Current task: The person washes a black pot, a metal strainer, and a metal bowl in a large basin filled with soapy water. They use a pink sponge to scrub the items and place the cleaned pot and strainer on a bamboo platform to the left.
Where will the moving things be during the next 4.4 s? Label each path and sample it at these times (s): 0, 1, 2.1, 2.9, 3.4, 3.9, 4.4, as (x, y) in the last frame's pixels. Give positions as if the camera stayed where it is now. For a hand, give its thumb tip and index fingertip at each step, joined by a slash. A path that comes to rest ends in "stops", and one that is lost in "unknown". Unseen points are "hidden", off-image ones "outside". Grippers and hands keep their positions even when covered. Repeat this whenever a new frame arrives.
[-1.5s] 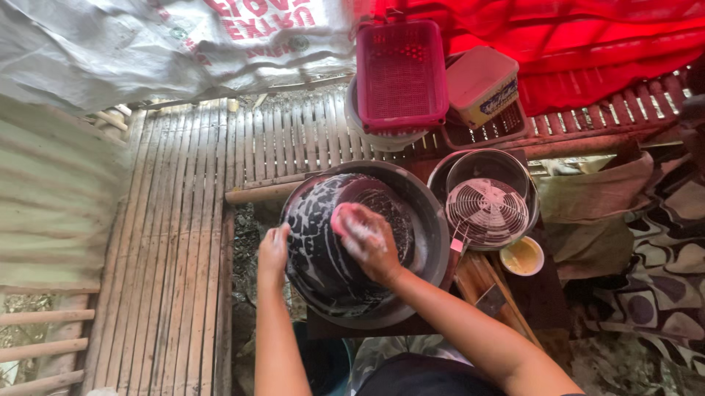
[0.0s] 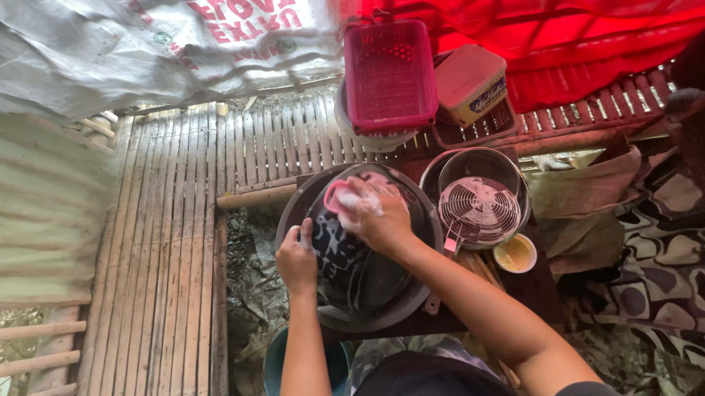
pink scrub brush: (340, 197) (360, 187) (405, 194) (386, 179) (398, 220) (357, 266) (380, 240)
left hand: (308, 221)/(305, 232) (304, 227)/(299, 234) (306, 224)/(299, 230) (328, 223)/(320, 224) (310, 239)/(323, 217) (323, 237)/(310, 231) (329, 232)/(313, 229)
right hand: (345, 211)/(343, 194) (358, 207)/(364, 192) (400, 202)/(411, 189) (389, 186)/(391, 174) (396, 227)/(403, 211) (352, 282)/(352, 270) (387, 254)/(377, 242)

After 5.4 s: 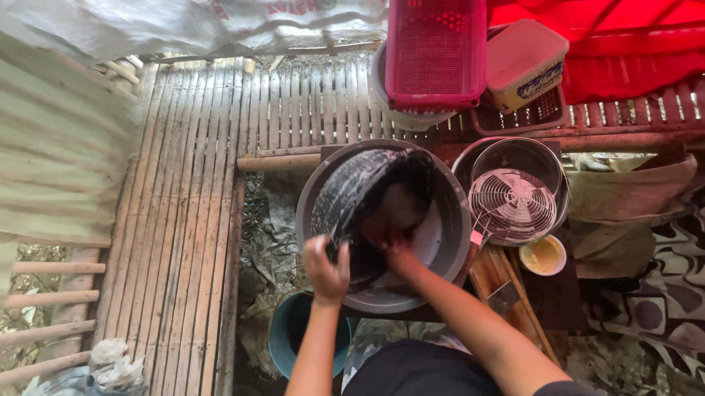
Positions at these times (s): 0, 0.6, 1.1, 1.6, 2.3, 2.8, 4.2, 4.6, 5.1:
pink scrub brush: (378, 234) (392, 225) (348, 252) (369, 239) (362, 243) hidden hidden hidden (352, 251)
left hand: (345, 247)/(327, 239) (341, 218)/(325, 213) (329, 225)/(315, 225) (335, 194)/(331, 181) (329, 251)/(316, 252) (337, 210)/(322, 206) (327, 231)/(310, 228) (322, 219)/(309, 209) (324, 244)/(305, 240)
right hand: (384, 248)/(374, 234) (396, 236)/(392, 216) (344, 267)/(342, 257) (373, 250)/(371, 237) (368, 247)/(375, 233) (397, 229)/(399, 211) (394, 237)/(390, 218) (402, 232)/(401, 215) (368, 262)/(366, 251)

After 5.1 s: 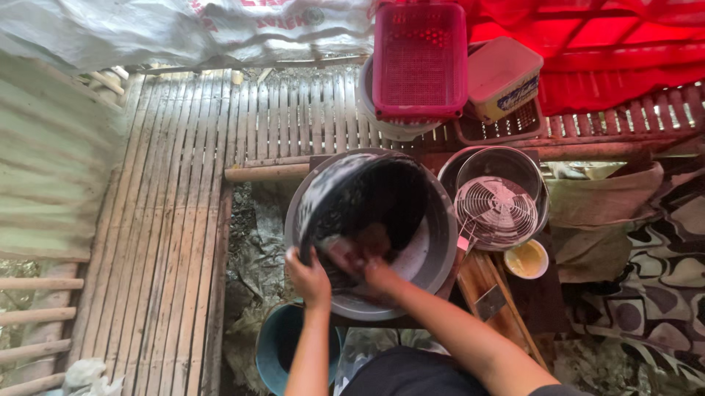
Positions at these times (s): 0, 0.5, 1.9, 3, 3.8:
black plastic pot: (363, 220) (364, 223) (355, 212) (347, 200) (353, 206)
pink scrub brush: (343, 254) hidden (366, 201) hidden (372, 229)
left hand: (314, 248)/(295, 245) (330, 254)/(316, 240) (337, 220)/(318, 201) (337, 224)/(328, 203) (339, 221)/(340, 189)
right hand: (359, 265)/(356, 254) (377, 244)/(377, 226) (372, 198)/(365, 204) (323, 253)/(322, 236) (378, 236)/(380, 229)

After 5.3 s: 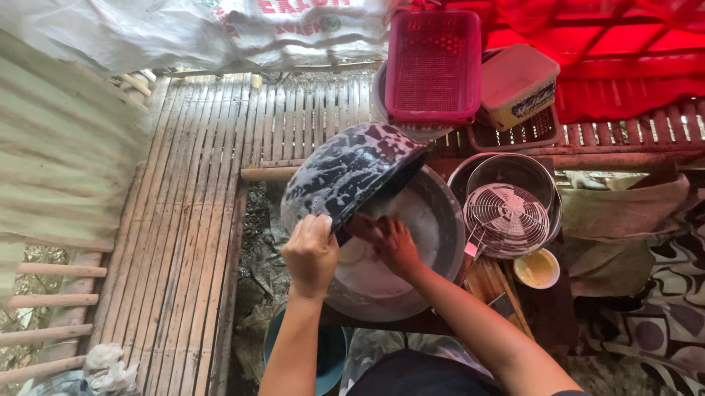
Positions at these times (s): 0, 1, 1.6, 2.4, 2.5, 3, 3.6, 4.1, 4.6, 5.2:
black plastic pot: (350, 179) (323, 113) (329, 133) (376, 155) (378, 159) (342, 138) (334, 134) (310, 104) (292, 119) (308, 121)
pink scrub brush: (365, 228) (400, 244) (361, 200) (384, 229) (394, 228) (402, 239) (399, 241) (402, 241) (408, 250) (408, 250)
left hand: (327, 225)/(326, 226) (264, 163)/(265, 170) (284, 169)/(283, 178) (330, 210)/(326, 208) (334, 217)/(333, 215) (307, 203)/(308, 213) (312, 181)/(314, 191) (270, 150)/(265, 153) (268, 158)/(259, 165) (301, 152)/(284, 154)
right hand: (377, 249)/(371, 224) (397, 242)/(412, 233) (360, 225)/(376, 198) (382, 246)/(390, 223) (394, 245)/(403, 226) (407, 248)/(410, 236) (410, 251)/(411, 242) (403, 246)/(413, 236) (411, 233)/(415, 220) (402, 223)/(399, 217)

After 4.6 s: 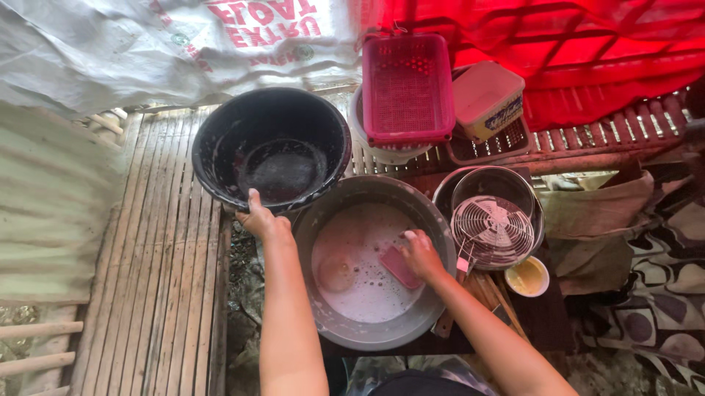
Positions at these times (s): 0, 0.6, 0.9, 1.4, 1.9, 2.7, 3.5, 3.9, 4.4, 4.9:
black plastic pot: (272, 151) (289, 153) (292, 166) (289, 160) (295, 142) (297, 121) stops
spiral wire skimmer: (492, 230) (492, 230) (492, 230) (492, 230) (492, 230) (492, 230) (463, 187) (448, 166) (361, 134) (274, 143)
left hand: (250, 189)/(241, 196) (283, 178)/(265, 181) (281, 182)/(269, 189) (278, 175)/(277, 174) (307, 192)/(294, 184) (365, 173)/(366, 172) (418, 239)/(418, 237) (422, 242)/(423, 240) (376, 246)/(385, 256) (295, 203)/(299, 204)
right hand: (401, 249)/(404, 236) (391, 241)/(388, 235) (386, 243)/(383, 238) (385, 241)/(383, 237) (384, 239)/(382, 237) (454, 208)/(452, 204) (439, 216)/(437, 218) (451, 198)/(452, 206) (384, 184)/(372, 185) (374, 265)/(369, 264)

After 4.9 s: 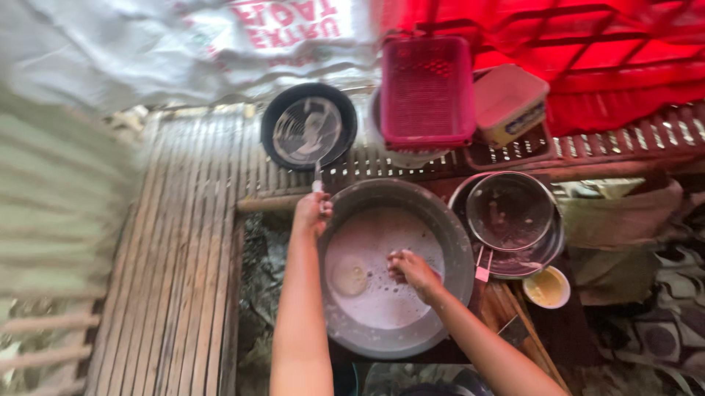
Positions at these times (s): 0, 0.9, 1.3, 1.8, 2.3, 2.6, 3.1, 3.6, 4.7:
pink scrub brush: (421, 254) (421, 256) (430, 278) stops
spiral wire skimmer: (307, 130) (337, 110) stops
mesh strainer with dark handle: (510, 211) (510, 211) (510, 211) (535, 206) (582, 186) (490, 177) (392, 222) (390, 251) (432, 259)
round pale yellow sponge: (349, 275) hidden hidden (387, 261) (401, 265) (402, 256) hidden hidden (435, 218)
left hand: (322, 192)/(326, 193) (378, 238)/(367, 222) (370, 266)/(370, 247) (382, 263)/(371, 246) (399, 259)/(395, 248) (444, 234)/(433, 214) (403, 250)/(397, 243) (383, 274)/(377, 275) (406, 277)/(402, 272)
right hand: (395, 261)/(390, 259) (417, 266)/(433, 253) (457, 228)/(457, 224) (491, 247)/(503, 248) (522, 232)/(515, 228) (446, 233)/(448, 235) (413, 250)/(407, 246) (408, 266)/(405, 256) (435, 206)/(429, 221)

